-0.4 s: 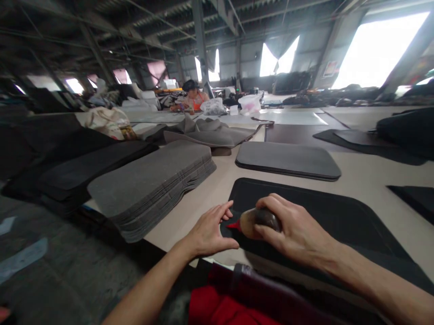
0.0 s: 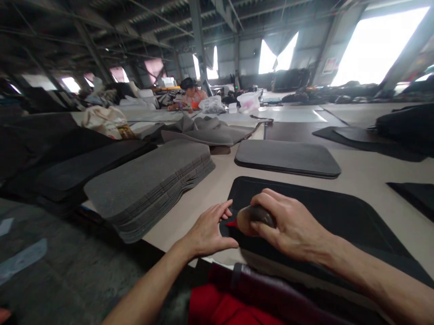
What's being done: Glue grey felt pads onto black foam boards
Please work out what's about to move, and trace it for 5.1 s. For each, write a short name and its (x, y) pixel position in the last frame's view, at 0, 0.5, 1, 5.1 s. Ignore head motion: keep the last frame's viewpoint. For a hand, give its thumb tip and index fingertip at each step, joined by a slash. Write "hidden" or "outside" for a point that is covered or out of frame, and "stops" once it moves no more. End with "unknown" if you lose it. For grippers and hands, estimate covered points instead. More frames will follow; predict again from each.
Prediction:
glue bottle with red nozzle: (252, 219) (251, 218) (276, 221) hidden
grey felt pad: (151, 170) (151, 170) (151, 170) (135, 165)
left hand: (236, 247)/(234, 202) (236, 246)/(234, 202) (234, 244)/(233, 202) (156, 187)/(154, 189)
right hand: (257, 220)/(253, 213) (257, 219)/(255, 213) (286, 218)/(285, 215) unknown

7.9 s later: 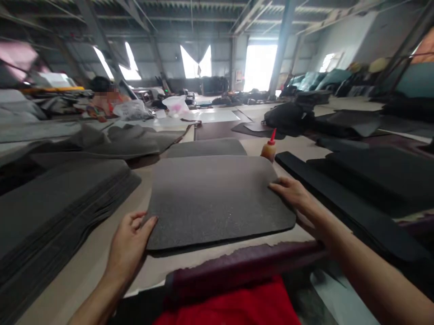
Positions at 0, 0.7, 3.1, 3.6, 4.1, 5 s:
grey felt pad: (217, 200) (217, 211) (222, 212) (223, 213) (222, 212) (214, 213)
left hand: (158, 215)/(147, 211) (163, 221)/(153, 219) (153, 232)/(154, 224) (151, 234)/(153, 221) (196, 207)/(196, 200) (180, 225)/(171, 206)

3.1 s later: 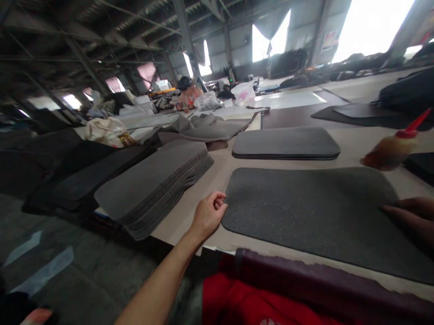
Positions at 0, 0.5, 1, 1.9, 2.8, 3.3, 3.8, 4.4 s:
grey felt pad: (312, 212) (311, 213) (317, 212) (303, 210) (303, 210) (338, 198) (289, 136) (271, 117)
left hand: (225, 205)/(226, 199) (224, 206)/(225, 196) (269, 196)/(270, 190) (248, 208)/(239, 188) (246, 240)/(252, 214) unknown

